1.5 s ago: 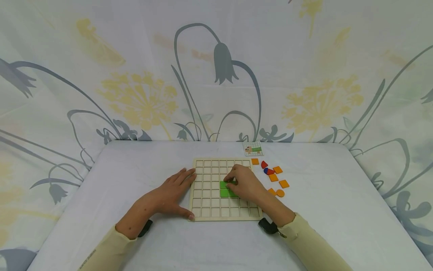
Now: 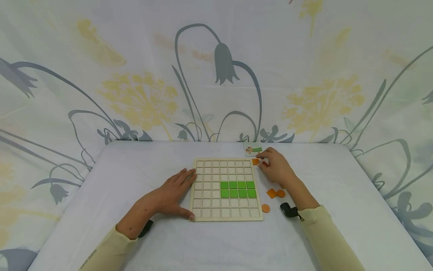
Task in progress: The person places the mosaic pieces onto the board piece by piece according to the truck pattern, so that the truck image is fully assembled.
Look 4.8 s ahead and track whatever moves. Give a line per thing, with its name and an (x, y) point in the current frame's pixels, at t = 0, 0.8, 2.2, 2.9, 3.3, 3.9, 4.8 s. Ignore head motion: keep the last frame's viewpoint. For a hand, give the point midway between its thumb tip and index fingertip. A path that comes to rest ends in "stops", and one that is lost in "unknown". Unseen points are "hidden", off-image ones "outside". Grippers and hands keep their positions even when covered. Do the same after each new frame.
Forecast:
orange square tile: (255, 161) (259, 169) (221, 186) (215, 192) stops
right hand: (259, 160) (260, 168) (223, 185) (216, 189) (216, 190) (250, 179) (285, 185)

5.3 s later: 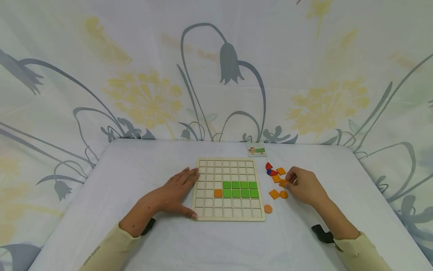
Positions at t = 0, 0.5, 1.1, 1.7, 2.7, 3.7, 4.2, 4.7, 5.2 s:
orange square tile: (284, 183) (265, 178) (237, 177) (219, 180) (218, 185) stops
orange square tile: (274, 194) (274, 194) (274, 194) (274, 194) hidden (275, 193) (272, 190) (257, 182) (234, 175)
right hand: (287, 183) (269, 178) (240, 175) (222, 178) (235, 180) (274, 193) (272, 190) (257, 181) (235, 174)

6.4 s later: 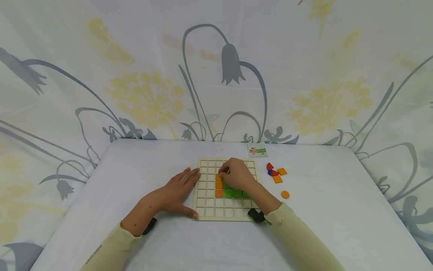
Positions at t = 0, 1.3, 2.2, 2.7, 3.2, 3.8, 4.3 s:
orange square tile: (277, 179) (277, 178) (266, 179) (239, 183) (216, 186) (210, 193) (210, 193)
right hand: (222, 174) (280, 181) (267, 179) (239, 182) (219, 185) (213, 190) (231, 180)

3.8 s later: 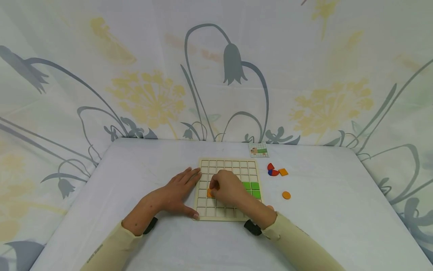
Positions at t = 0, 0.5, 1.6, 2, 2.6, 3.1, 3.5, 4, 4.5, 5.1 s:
orange square tile: (283, 172) (283, 172) (282, 171) (284, 172) (276, 172) (244, 179) (222, 184) (204, 187) (202, 191) (201, 192)
right hand: (214, 190) (232, 180) (284, 171) (286, 174) (279, 172) (246, 178) (222, 183) (207, 186) (205, 188) (207, 190)

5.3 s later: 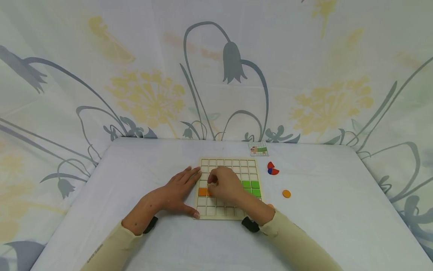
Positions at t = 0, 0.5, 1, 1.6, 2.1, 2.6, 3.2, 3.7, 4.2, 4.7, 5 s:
red quarter-circle tile: (271, 165) (271, 165) (271, 165) (270, 164) (270, 164) (256, 164) (224, 171) (211, 174) stops
right hand: (212, 185) (241, 171) (266, 158) (272, 163) (273, 164) (259, 162) (228, 170) (214, 172) (215, 174) (225, 172) (250, 168)

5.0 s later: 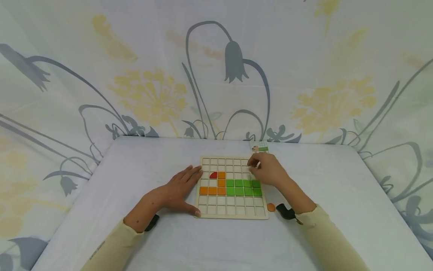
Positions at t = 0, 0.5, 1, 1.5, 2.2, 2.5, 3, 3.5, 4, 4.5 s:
red quarter-circle tile: (276, 173) (276, 173) (276, 170) (261, 168) (223, 174) (207, 178) (204, 182) stops
right hand: (251, 167) (277, 170) (277, 172) (261, 172) (224, 175) (211, 177) (207, 179) (210, 180) (240, 173) (270, 167)

